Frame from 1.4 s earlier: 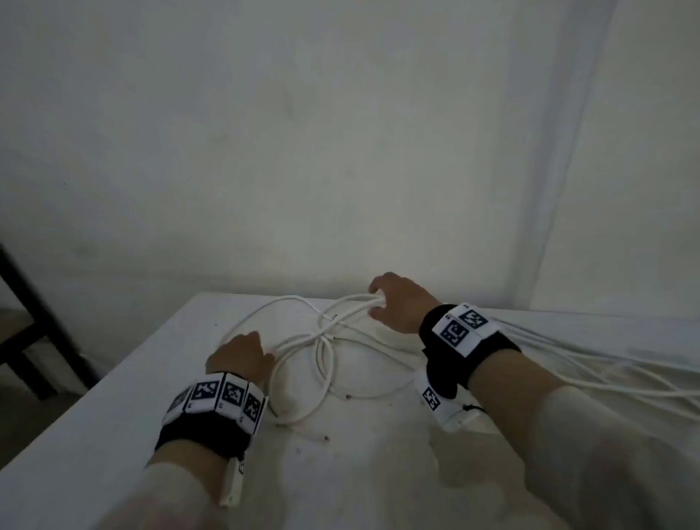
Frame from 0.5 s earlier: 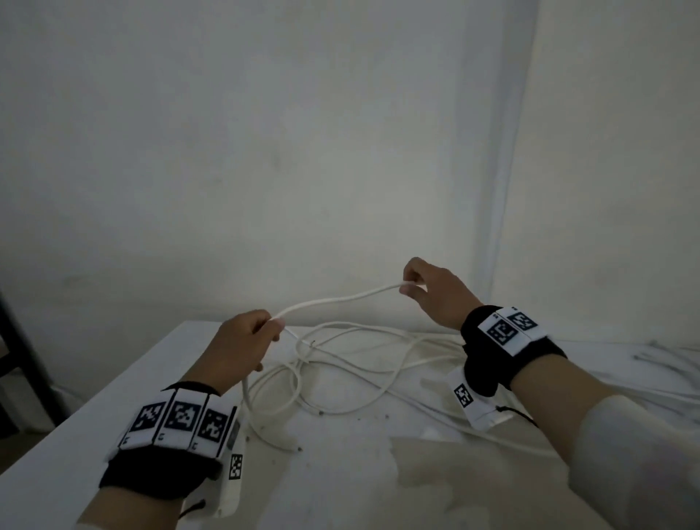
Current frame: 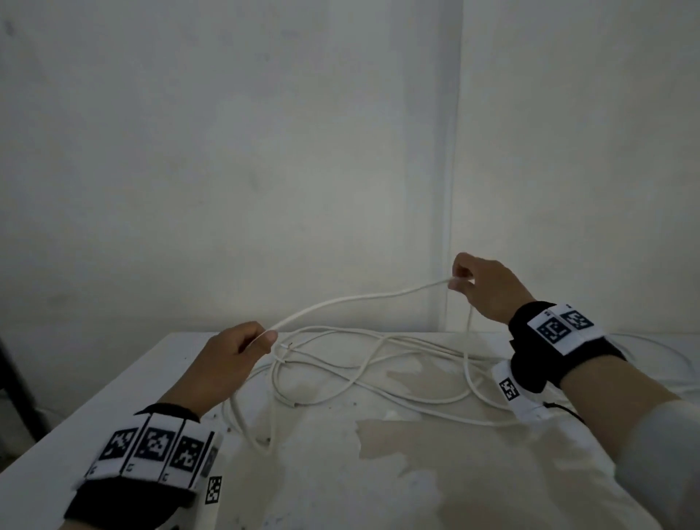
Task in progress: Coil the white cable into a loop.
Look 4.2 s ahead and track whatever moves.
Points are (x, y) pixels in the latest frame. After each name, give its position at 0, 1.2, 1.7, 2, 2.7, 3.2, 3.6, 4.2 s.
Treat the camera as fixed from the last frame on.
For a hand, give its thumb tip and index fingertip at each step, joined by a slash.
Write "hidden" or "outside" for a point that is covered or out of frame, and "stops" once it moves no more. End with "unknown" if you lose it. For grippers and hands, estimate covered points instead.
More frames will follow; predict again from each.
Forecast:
white cable: (372, 296) (416, 306) (395, 342) (390, 396) (385, 365) (382, 372) (390, 362) (391, 387)
left hand: (273, 329)/(262, 356) (284, 346)/(272, 371) (249, 342)/(264, 363) (282, 324)/(298, 340) (370, 358)/(388, 360) (372, 354)/(396, 377) (389, 370)/(382, 387) (384, 362)/(391, 365)
right hand: (451, 281)/(459, 282) (501, 300)/(515, 312) (495, 323)/(494, 333) (450, 361)/(457, 372) (386, 361)/(388, 363) (386, 349)/(389, 351) (398, 344)/(401, 351) (395, 345)/(398, 363)

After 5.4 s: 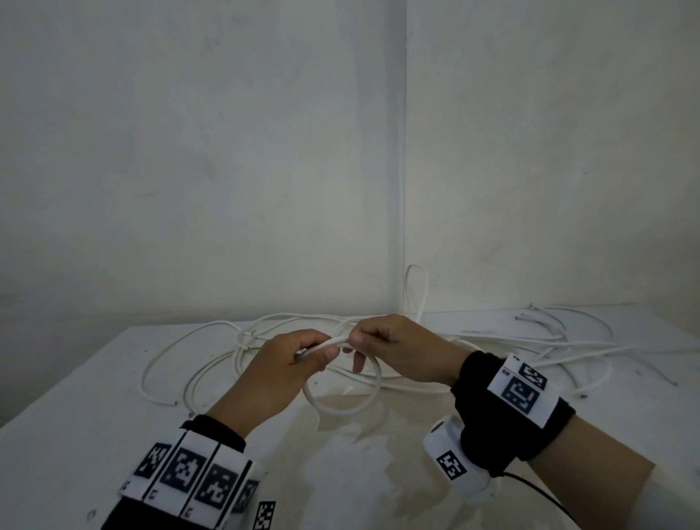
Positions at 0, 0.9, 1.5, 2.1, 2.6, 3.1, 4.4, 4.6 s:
white cable: (342, 372) (359, 360) (347, 369) (350, 368) (362, 365) (362, 362) (287, 327) (310, 325)
left hand: (338, 345)/(344, 350) (314, 356)/(323, 355) (337, 373)/(320, 357) (325, 338)/(347, 355) (330, 378)/(339, 379) (329, 349)/(346, 373) (267, 318)/(285, 335) (295, 328)/(309, 348)
right hand: (345, 333)/(347, 361) (369, 324)/(377, 352) (358, 326)/(370, 351) (365, 329)/(376, 356) (361, 327)/(376, 346) (364, 319)/(375, 335) (328, 369)/(325, 378) (298, 375)/(308, 363)

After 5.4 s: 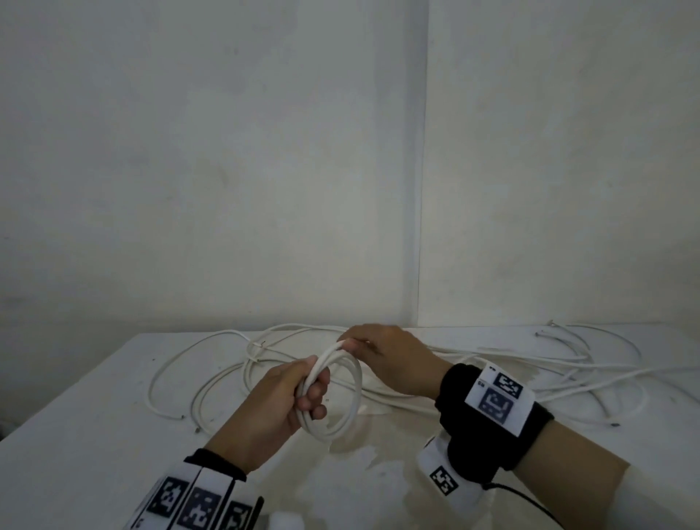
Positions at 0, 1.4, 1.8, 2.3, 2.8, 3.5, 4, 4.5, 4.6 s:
white cable: (330, 390) (357, 392) (354, 378) (349, 371) (270, 342) (272, 328) (325, 336) (383, 395) (382, 395)
left hand: (315, 355)/(329, 385) (332, 358)/(345, 386) (323, 345)/(335, 374) (319, 341)/(322, 373) (227, 322)/(238, 344) (240, 318)/(255, 339) (320, 332)/(332, 354) (354, 346)/(379, 383) (354, 346)/(377, 382)
right hand: (341, 338)/(337, 349) (346, 340)/(349, 363) (359, 334)/(362, 360) (365, 328)/(368, 355) (417, 343)/(409, 341) (389, 385)/(366, 371) (352, 390)/(360, 395) (366, 349)/(373, 352) (363, 348)/(372, 352)

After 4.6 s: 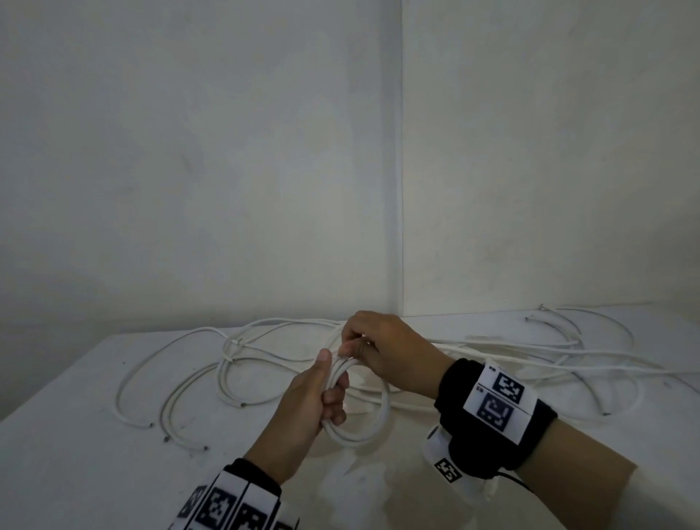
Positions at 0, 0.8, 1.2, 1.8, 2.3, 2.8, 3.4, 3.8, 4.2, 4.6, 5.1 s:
white cable: (357, 398) (330, 387) (333, 384) (261, 357) (262, 348) (290, 347) (346, 410) (352, 399) (336, 368) (337, 353) (344, 382)
left hand: (325, 345)/(350, 384) (293, 352)/(314, 379) (294, 343)/(315, 377) (207, 332)/(226, 352) (220, 322)/(246, 344) (260, 326)/(283, 345) (330, 361)/(347, 387) (325, 346)/(343, 385) (297, 318)/(315, 351) (286, 325)/(319, 354) (290, 341)/(327, 374)
right hand: (335, 347)/(346, 351) (347, 370)/(351, 368) (350, 358)/(351, 365) (410, 328)/(398, 328) (399, 423)/(380, 409) (343, 402)/(349, 408) (322, 383)/(341, 364) (361, 330)/(359, 330) (345, 328)/(341, 344) (351, 316)/(359, 335) (346, 341)/(352, 349)

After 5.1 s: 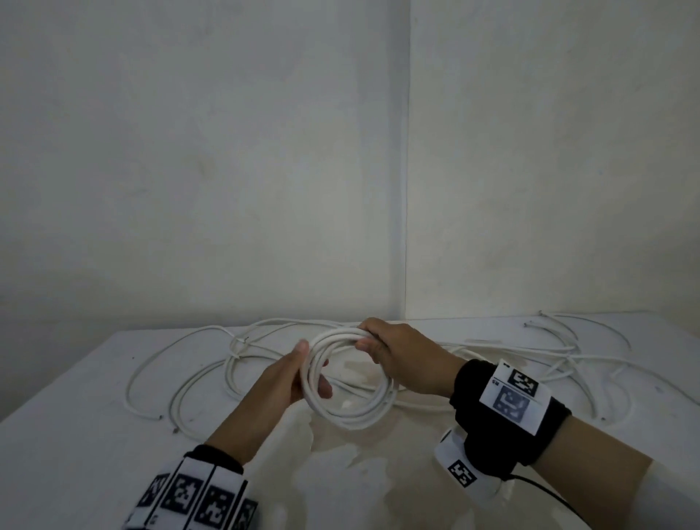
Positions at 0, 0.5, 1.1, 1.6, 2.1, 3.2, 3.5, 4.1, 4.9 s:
white cable: (349, 377) (349, 368) (338, 360) (340, 366) (365, 386) (341, 354) (339, 354) (285, 337) (273, 329)
left hand: (299, 337)/(333, 370) (308, 323)/(331, 355) (289, 326)/(320, 354) (293, 328)/(321, 356) (319, 334)/(349, 368) (279, 337)/(328, 362) (302, 333)/(326, 354) (231, 313)/(252, 335) (233, 306)/(257, 328)
right hand: (352, 339)/(357, 346) (352, 327)/(350, 336) (350, 322)/(351, 337) (363, 307)/(372, 327) (389, 281)/(393, 296) (362, 329)/(370, 356) (361, 332)/(372, 357) (397, 347)/(387, 351) (367, 400)/(382, 404)

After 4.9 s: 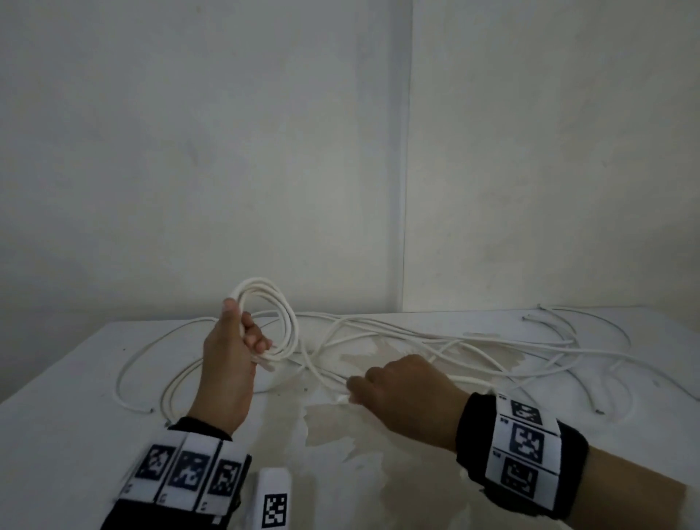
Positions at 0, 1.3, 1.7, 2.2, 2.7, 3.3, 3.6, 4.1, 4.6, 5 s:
white cable: (268, 321) (331, 356) (290, 330) (316, 341) (322, 351) (331, 365) (285, 344) (322, 366) (341, 374) (344, 412)
left hand: (225, 297)/(250, 320) (295, 312)/(313, 349) (241, 293)/(266, 324) (268, 301)/(286, 339) (273, 315)/(292, 353) (285, 324)/(309, 363) (241, 305)/(261, 334) (276, 321)/(303, 358) (284, 350)/(327, 372) (347, 354)/(335, 388)
right hand: (364, 394)/(380, 398) (372, 298)/(358, 292) (353, 340)/(341, 317) (365, 323)/(348, 339) (345, 344)/(347, 331) (348, 396)/(343, 365) (359, 416)/(371, 351) (338, 352)/(335, 339) (354, 341)/(350, 334) (337, 368)/(336, 352)

